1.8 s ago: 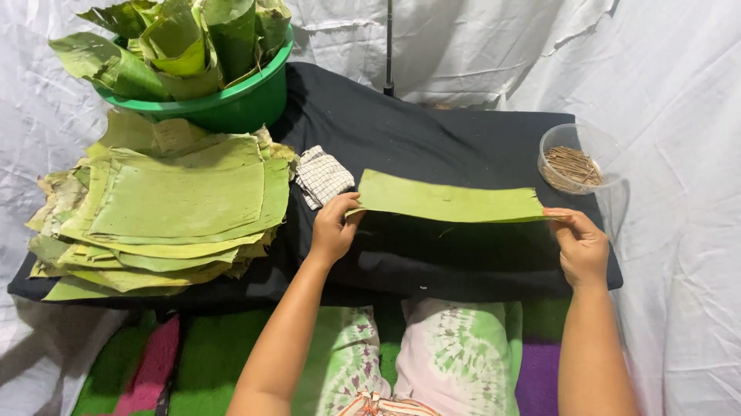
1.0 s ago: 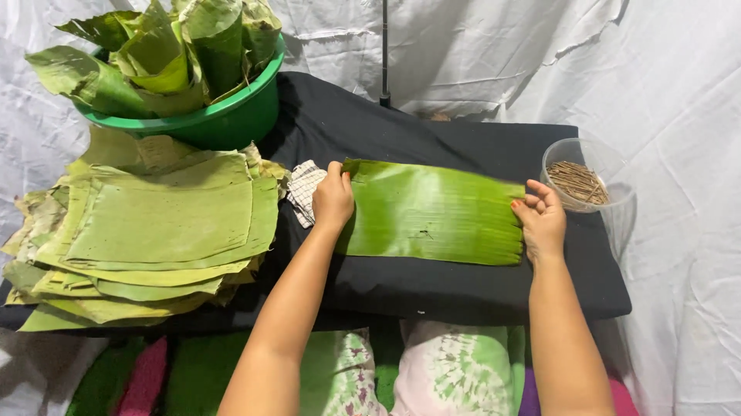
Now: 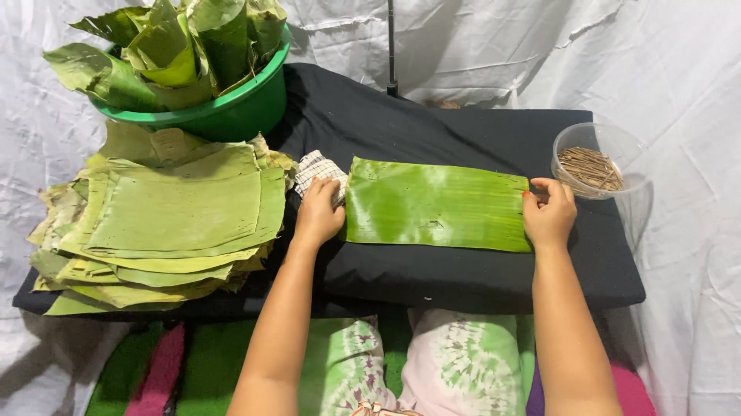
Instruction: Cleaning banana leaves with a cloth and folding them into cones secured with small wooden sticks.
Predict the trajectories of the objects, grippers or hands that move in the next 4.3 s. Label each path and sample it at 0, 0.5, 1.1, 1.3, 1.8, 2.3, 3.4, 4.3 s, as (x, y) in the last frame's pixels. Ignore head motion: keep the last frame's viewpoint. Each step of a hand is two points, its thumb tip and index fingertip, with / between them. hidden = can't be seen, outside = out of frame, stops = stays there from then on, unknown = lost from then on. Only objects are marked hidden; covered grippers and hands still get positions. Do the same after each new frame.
white checkered cloth: (318, 174) (309, 150) (419, 195) (399, 194) (360, 176) (405, 175) (351, 190) (346, 185)
left hand: (339, 206)/(338, 184) (310, 168)/(307, 154) (463, 236)/(456, 209) (435, 230)/(433, 213) (392, 199)/(389, 188) (437, 205)/(429, 185) (374, 222)/(370, 199) (362, 212)/(358, 194)
right hand: (529, 197)/(532, 184) (503, 206)/(505, 198) stops

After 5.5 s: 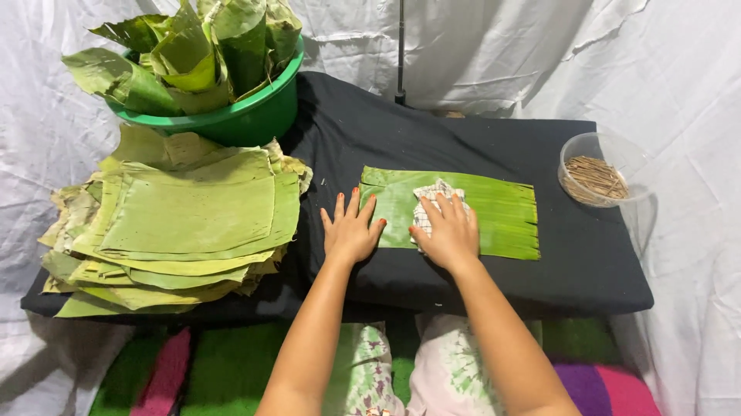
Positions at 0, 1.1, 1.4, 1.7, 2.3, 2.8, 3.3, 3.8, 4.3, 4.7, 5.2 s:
white checkered cloth: (438, 206) (468, 191) (509, 189) (428, 179) (514, 189) (458, 207) (528, 209) (566, 220) (562, 219) (570, 228) (570, 228)
left hand: (382, 220)/(373, 201) (380, 218)/(370, 199) (379, 219)/(370, 199) (380, 219)/(370, 198) (381, 220)/(372, 199) (381, 220)/(371, 199) (380, 221)/(369, 200) (383, 243)/(379, 222) (360, 235)/(367, 224) (362, 232)/(367, 223) (368, 239)/(363, 213)
right hand: (416, 229)/(426, 201) (453, 210)/(454, 189) (499, 207)/(498, 192) (428, 197)/(429, 179) (512, 202)/(514, 191) (455, 226)/(458, 205) (528, 229)/(531, 210) (560, 242)/(564, 223) (549, 241)/(560, 216) (534, 240)/(523, 226) (546, 226)/(541, 224)

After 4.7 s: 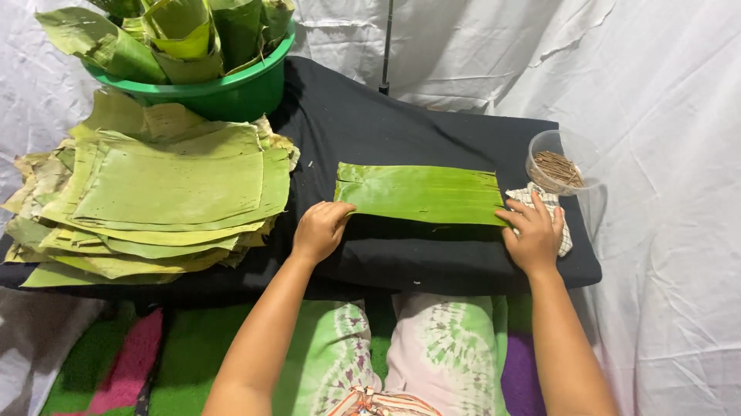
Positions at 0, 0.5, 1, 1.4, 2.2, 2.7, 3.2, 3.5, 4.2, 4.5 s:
rectangular green banana leaf: (419, 194) (433, 206) (425, 181) (424, 177) (410, 185) (398, 186) (406, 187) (413, 181) (431, 174) (433, 178)
left hand: (350, 216)/(355, 207) (356, 222)/(352, 197) (339, 179)/(344, 177) (342, 182)/(340, 172) (348, 181)/(320, 163) (356, 183)/(343, 176) (363, 190)/(355, 162) (371, 171)/(374, 147) (378, 172)/(399, 153) (380, 174)/(402, 157)
right hand: (507, 226)/(498, 214) (520, 211)/(516, 209) (518, 156)/(514, 155) (494, 155)/(493, 152) (485, 173)/(484, 166) (475, 187)/(468, 176) (471, 195)/(460, 177) (478, 191)/(468, 174) (481, 159)/(469, 158) (454, 164)/(447, 162)

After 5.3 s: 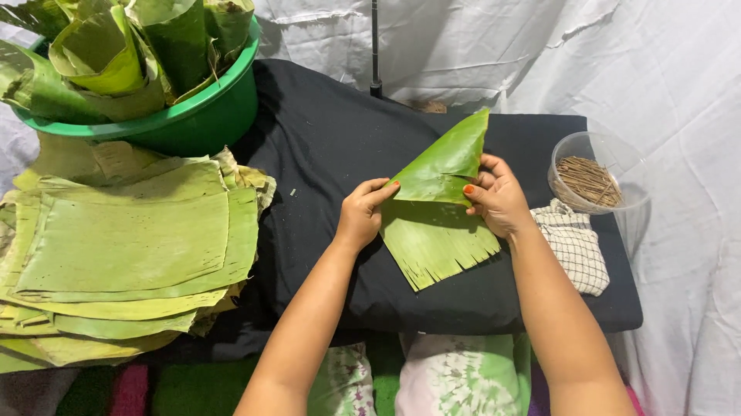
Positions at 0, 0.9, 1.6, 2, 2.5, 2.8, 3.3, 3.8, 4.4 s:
rectangular green banana leaf: (440, 196) (442, 197) (436, 202) (437, 196) (422, 196) (418, 193) (423, 191) (442, 192) (456, 204)
left hand: (375, 198)/(399, 184) (385, 221)/(407, 200) (395, 258)/(403, 250) (390, 235)/(395, 232) (368, 213)/(373, 219) (365, 208)/(370, 217) (388, 214)/(385, 199) (429, 234)/(421, 181) (441, 244)/(439, 216)
right hand: (465, 184)/(477, 159) (466, 181)/(467, 174) (464, 183)/(467, 175) (463, 187)/(463, 178) (468, 197)/(461, 187) (457, 201)/(460, 193) (461, 194)/(480, 152) (464, 188)/(460, 185) (481, 193)/(477, 196)

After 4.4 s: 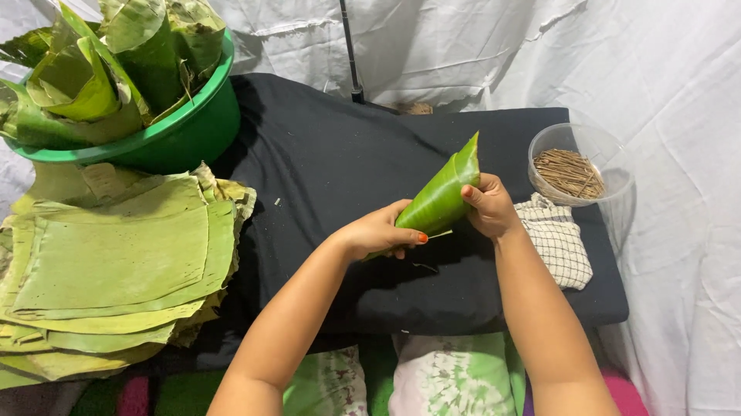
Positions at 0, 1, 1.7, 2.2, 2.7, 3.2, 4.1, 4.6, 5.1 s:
rectangular green banana leaf: (438, 199) (425, 196) (411, 161) (403, 174) (400, 186) (406, 192) (459, 174) stops
left hand: (423, 238)/(423, 211) (413, 235)/(420, 214) (441, 216)/(418, 176) (389, 184)/(354, 152) (414, 200)/(406, 196) (407, 195)/(401, 190) (472, 181)/(459, 179) stops
right hand: (462, 187)/(458, 190) (456, 188)/(454, 163) (433, 189)/(432, 157) (431, 195)/(433, 166) (424, 210)/(427, 181) (444, 192)/(447, 174) (533, 140)/(529, 136) (579, 179)/(577, 178) (519, 165)/(510, 157)

